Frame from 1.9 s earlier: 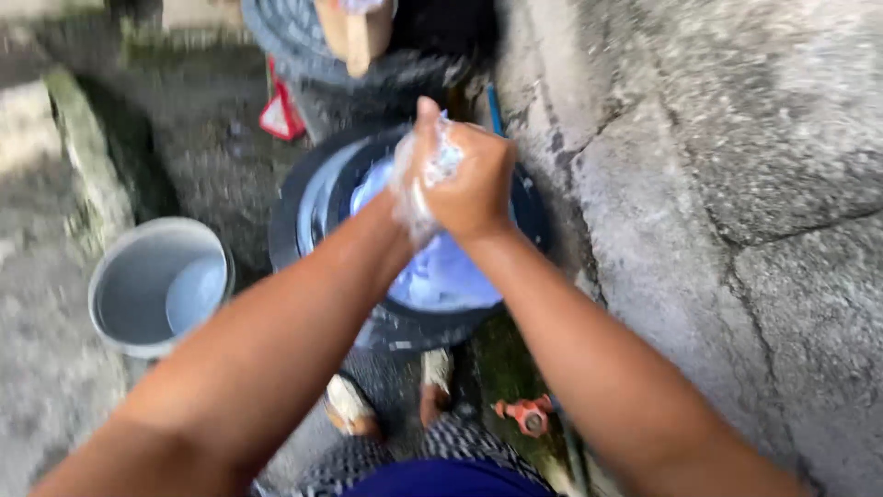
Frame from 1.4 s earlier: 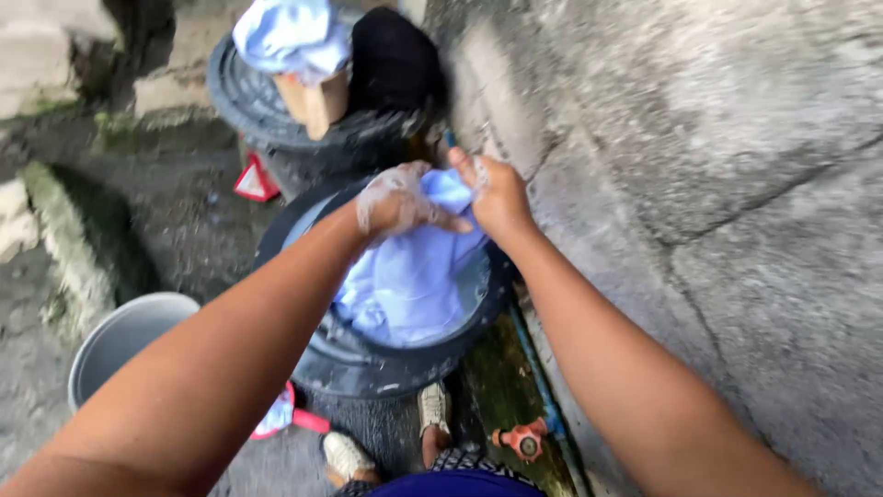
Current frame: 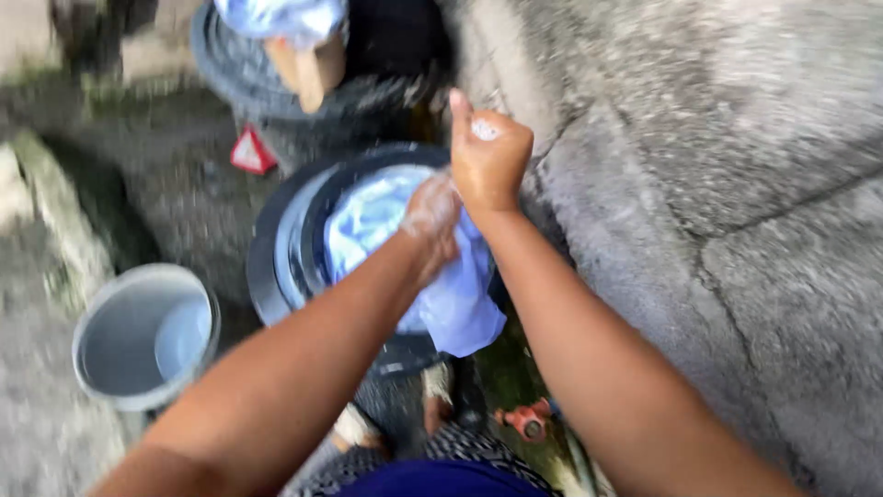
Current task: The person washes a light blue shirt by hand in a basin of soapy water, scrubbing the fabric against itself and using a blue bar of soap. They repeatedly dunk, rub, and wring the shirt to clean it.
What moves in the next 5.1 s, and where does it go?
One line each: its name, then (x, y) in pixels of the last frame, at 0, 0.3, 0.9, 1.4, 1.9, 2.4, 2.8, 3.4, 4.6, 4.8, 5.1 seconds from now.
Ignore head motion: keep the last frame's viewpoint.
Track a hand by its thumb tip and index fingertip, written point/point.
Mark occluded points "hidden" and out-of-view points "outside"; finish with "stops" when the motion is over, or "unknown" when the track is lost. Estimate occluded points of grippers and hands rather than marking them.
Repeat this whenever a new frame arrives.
light blue shirt: (444, 276) (446, 245) (419, 220) (416, 221) (417, 222) (413, 281) (413, 277) (388, 219) (393, 286) (400, 261) (419, 270)
left hand: (470, 165)/(479, 167) (456, 152)/(474, 165) (423, 112)/(432, 131) (405, 129)/(416, 131) (408, 122)/(414, 126) (375, 165)/(390, 177) (380, 141)/(369, 147) (360, 92)/(365, 107) (349, 162)/(375, 179) (352, 163)/(376, 169) (418, 219)/(398, 205)
right hand: (450, 97)/(460, 143) (457, 83)/(461, 101) (444, 116)/(435, 129) (434, 158)/(416, 146) (418, 135)/(426, 124) (322, 144)/(357, 161) (381, 148)/(380, 140) (416, 136)/(412, 148) (343, 163)/(359, 180) (409, 166)/(415, 170) (479, 214)/(472, 207)

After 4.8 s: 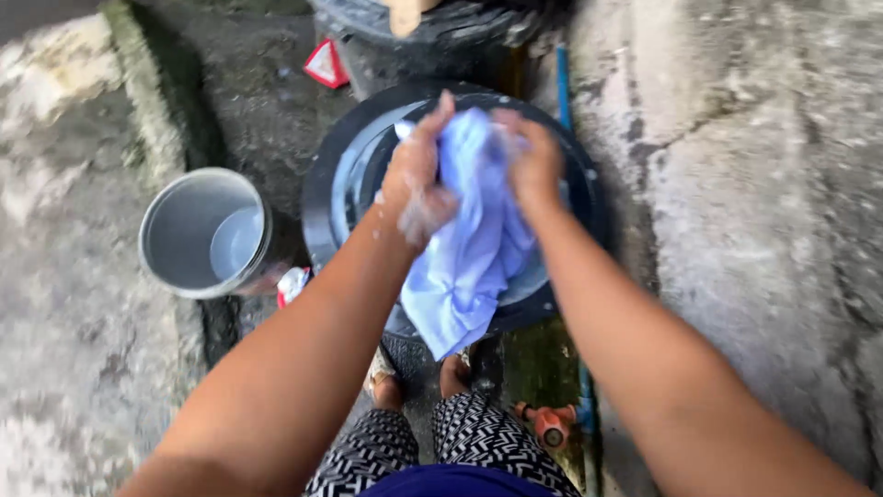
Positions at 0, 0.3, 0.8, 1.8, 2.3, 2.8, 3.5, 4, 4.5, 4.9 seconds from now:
light blue shirt: (466, 235) (478, 240) (473, 204) (448, 166) (444, 155) (428, 157) (418, 163) (430, 165) (401, 145) (404, 156)
blue bar of soap: hidden hidden hidden hidden hidden hidden (479, 161) (495, 204) (483, 166) (470, 128)
left hand: (452, 113)/(478, 130) (503, 198)/(481, 168) (458, 179)/(432, 194) (434, 115)/(484, 131) (391, 93)/(434, 98) (438, 134)/(470, 159) (450, 173)/(438, 183) (410, 159)/(449, 160) (430, 143)/(468, 153) (362, 115)/(398, 113)
right hand: (508, 125)/(511, 130) (559, 195)/(552, 184) (516, 173)/(502, 171) (478, 129)/(480, 123) (493, 159)/(495, 135) (448, 89)/(457, 122) (478, 172)/(481, 155) (502, 176)/(497, 161) (455, 139)/(465, 125) (468, 204)/(469, 196)

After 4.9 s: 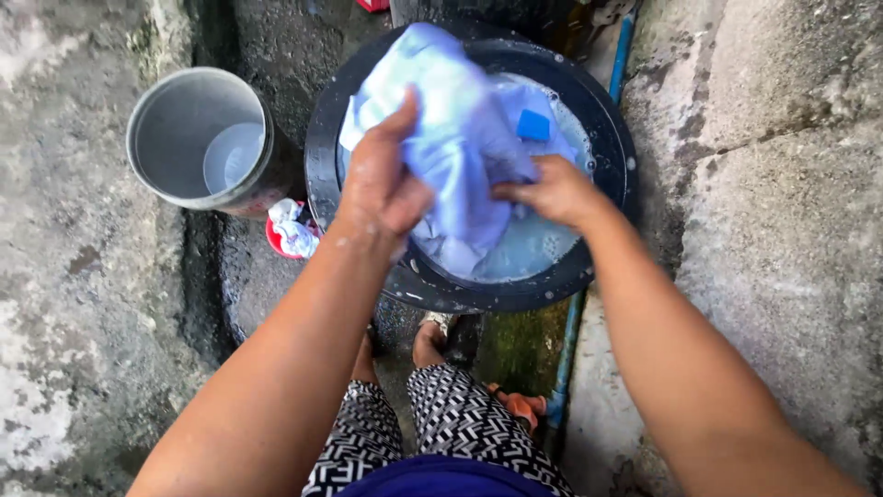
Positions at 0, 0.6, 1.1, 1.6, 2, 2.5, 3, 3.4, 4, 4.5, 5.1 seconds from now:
light blue shirt: (444, 138) (467, 136) (448, 147) (448, 158) (449, 153) (447, 158) (438, 146) (442, 149) (448, 137) (457, 138) (524, 170)
blue bar of soap: (534, 126) hidden hidden hidden (529, 194) (519, 163) (497, 182) (513, 194) (498, 195) hidden hidden
left hand: (416, 88)/(455, 92) (485, 147)/(495, 160) (492, 197)/(461, 165) (438, 154)/(451, 190) (453, 160)/(454, 166) (469, 171)/(452, 181) (468, 173)/(443, 183) (472, 180)/(452, 172) (453, 192)/(439, 170) (467, 196)/(467, 178) (490, 231)/(511, 193)
right hand: (498, 198)/(499, 190) (522, 112)/(519, 135) (553, 75)/(508, 99) (518, 178)/(534, 157) (534, 179)/(525, 173) (536, 151)/(526, 134) (484, 174)/(493, 151) (508, 179)/(508, 166) (485, 190)/(492, 162) (481, 190)/(487, 160) (491, 220)/(535, 197)

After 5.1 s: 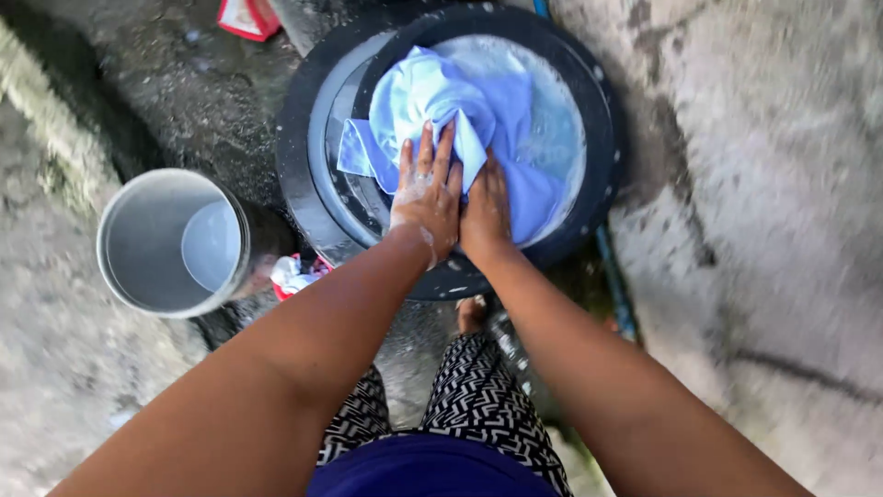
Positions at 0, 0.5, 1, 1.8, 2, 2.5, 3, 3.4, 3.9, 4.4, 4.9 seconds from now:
light blue shirt: (455, 131) (475, 135) (465, 142) (466, 125) (465, 127) (502, 144) (482, 137) (502, 158) (491, 153) (480, 163) (476, 159)
left hand: (454, 201)/(454, 158) (466, 221)/(468, 170) (473, 221)/(460, 194) (516, 155)/(533, 157) (512, 141)/(537, 141) (481, 59)/(507, 57) (505, 110)/(520, 140) (482, 75)/(502, 82) (507, 185)/(513, 173) (509, 166)/(526, 180) (503, 152)/(521, 170)
right hand: (454, 191)/(480, 149) (477, 216)/(489, 168) (552, 189)/(545, 181) (528, 118)/(560, 113) (541, 115)/(553, 109) (542, 160)/(541, 146) (570, 102)/(554, 117) (579, 146)/(564, 138) (508, 196)/(537, 173) (516, 186)/(526, 167) (515, 172)/(524, 158)

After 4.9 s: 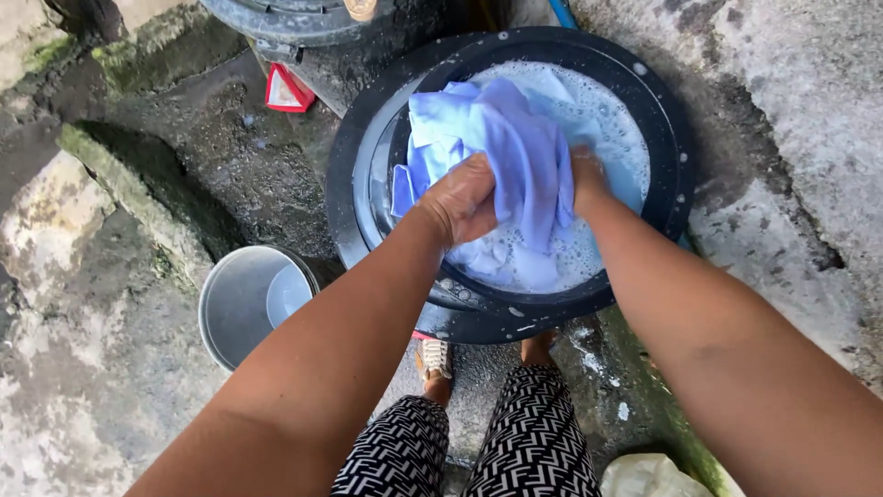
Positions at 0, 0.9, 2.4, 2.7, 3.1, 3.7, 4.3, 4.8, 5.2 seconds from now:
light blue shirt: (497, 159) (473, 135) (479, 144) (494, 142) (531, 143) (491, 105) (505, 147) (547, 116) (506, 133)
left hand: (522, 146)/(545, 159) (480, 59)/(584, 105) (515, 119)/(530, 134) (523, 115)/(546, 120) (484, 60)/(539, 80) (462, 48)/(517, 72) (532, 85)/(553, 110) (468, 26)/(534, 60) (536, 59)/(547, 62)
right hand: (548, 166)/(555, 150) (546, 101)/(543, 90) (519, 98)/(500, 92) (545, 71)/(542, 77) (632, 85)/(593, 83) (496, 90)/(505, 70) (556, 66)/(568, 78) (585, 79)/(580, 56) (527, 32)/(526, 28)

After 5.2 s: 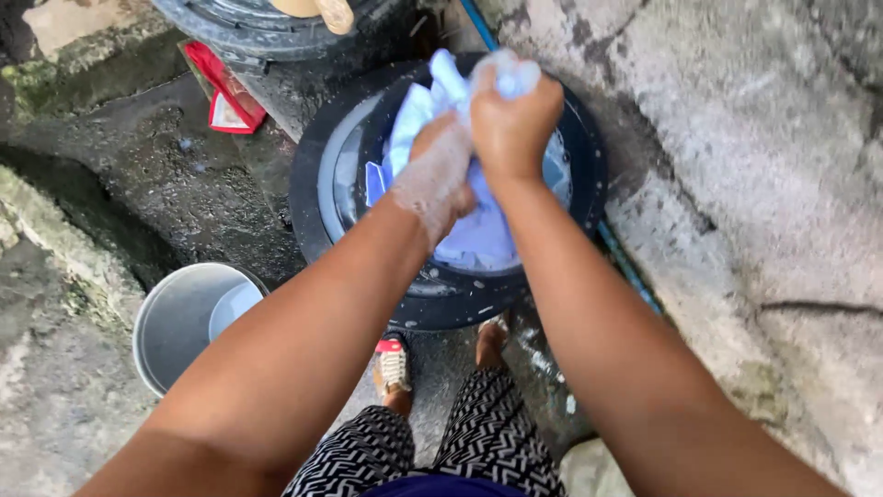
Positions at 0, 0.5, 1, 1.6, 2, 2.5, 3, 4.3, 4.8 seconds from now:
light blue shirt: (458, 159) (470, 119) (439, 119) (438, 146) (421, 147) (407, 158) (382, 159) (318, 163) (334, 169)
blue bar of soap: hidden hidden hidden hidden hidden hidden hidden (360, 168) (419, 126)
left hand: (481, 95)/(491, 98) (412, 112)/(437, 96) (383, 60)/(428, 39) (354, 144)/(401, 122) (425, 176)/(441, 169) (391, 207)/(375, 185) (368, 202)/(379, 190) (350, 184)/(365, 172) (348, 210)/(373, 194)
right hand: (472, 72)/(470, 69) outside (563, 146)/(489, 163) (554, 134)/(507, 135) (499, 151)/(459, 167) (516, 205)/(521, 182) (502, 199)/(502, 186) (347, 176)/(350, 160) (396, 146)/(395, 131)

